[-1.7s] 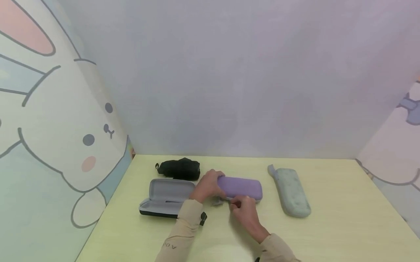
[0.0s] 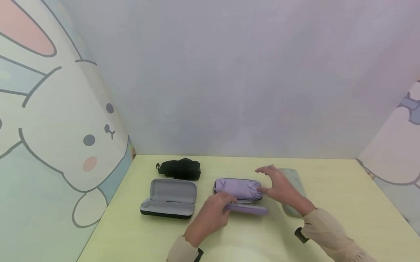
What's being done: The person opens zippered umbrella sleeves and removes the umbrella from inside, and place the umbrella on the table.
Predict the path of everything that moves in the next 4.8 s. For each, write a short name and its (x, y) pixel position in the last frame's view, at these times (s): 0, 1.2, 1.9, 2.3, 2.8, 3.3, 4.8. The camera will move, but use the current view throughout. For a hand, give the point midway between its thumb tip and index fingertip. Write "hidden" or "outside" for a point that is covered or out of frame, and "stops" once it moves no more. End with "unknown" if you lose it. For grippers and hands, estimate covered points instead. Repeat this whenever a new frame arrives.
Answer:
purple zippered umbrella case: (240, 202) (240, 205) (241, 207) (241, 207) (240, 207) (238, 208) (238, 212)
folded purple umbrella: (238, 189) (237, 191) (238, 192) (239, 191) (240, 188) (241, 182) (235, 172)
left hand: (234, 210) (230, 224) (230, 225) (230, 226) (228, 226) (228, 225) (227, 231)
right hand: (258, 183) (251, 195) (253, 195) (254, 194) (255, 191) (258, 185) (247, 176)

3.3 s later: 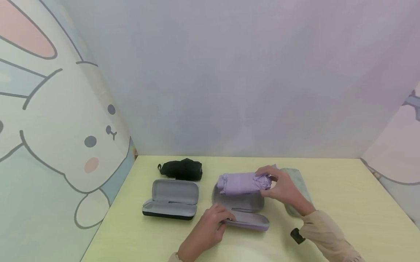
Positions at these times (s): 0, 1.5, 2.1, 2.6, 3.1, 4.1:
folded purple umbrella: (243, 183) (237, 172) stops
left hand: (230, 226) (229, 232) (223, 228) (229, 223) (255, 215) (305, 214)
right hand: (260, 186) (249, 177) (248, 177) (254, 172) (272, 164) (306, 166)

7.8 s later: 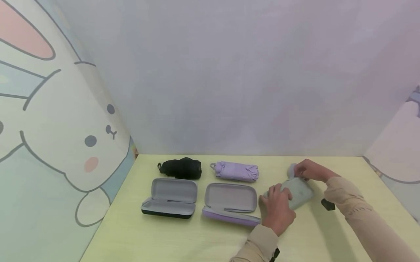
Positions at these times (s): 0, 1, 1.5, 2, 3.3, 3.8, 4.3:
right hand: (304, 179) (306, 181) (309, 182) (312, 183) (317, 187) (318, 189) (320, 191)

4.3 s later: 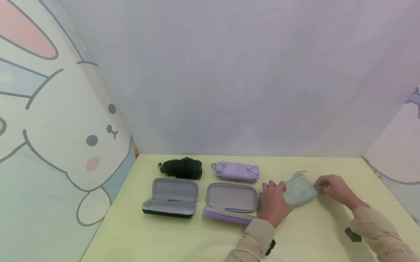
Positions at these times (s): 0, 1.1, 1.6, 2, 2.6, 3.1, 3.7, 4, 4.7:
left hand: (291, 201) (291, 201) (293, 202) (295, 202) (296, 202) (297, 202) (298, 210) stops
right hand: (321, 191) (325, 195) (326, 196) (324, 196) (323, 197) (322, 199) stops

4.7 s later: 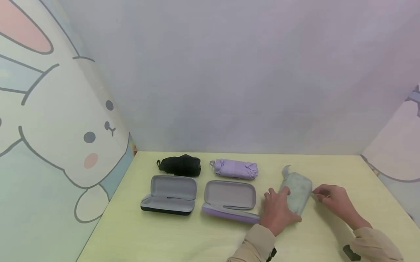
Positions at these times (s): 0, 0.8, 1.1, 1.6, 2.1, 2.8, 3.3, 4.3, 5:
left hand: (299, 209) (301, 210) (301, 210) (302, 209) (302, 209) (304, 209) (304, 209) (306, 204) (307, 202)
right hand: (320, 198) (318, 200) (317, 201) (317, 203) (317, 207) (317, 211) stops

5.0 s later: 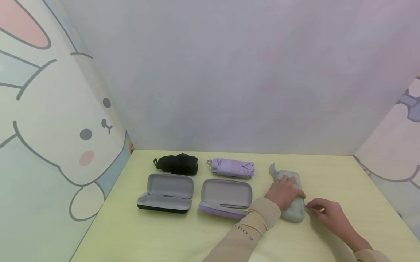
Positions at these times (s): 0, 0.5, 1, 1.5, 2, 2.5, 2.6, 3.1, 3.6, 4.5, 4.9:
left hand: (302, 200) (300, 200) (295, 200) (293, 199) (289, 189) (287, 189) (286, 189) (284, 190) (284, 192) stops
right hand: (314, 211) (314, 212) (317, 214) (320, 214) (322, 214) (325, 215) (326, 215) (328, 215) (331, 214) (334, 218) (334, 217)

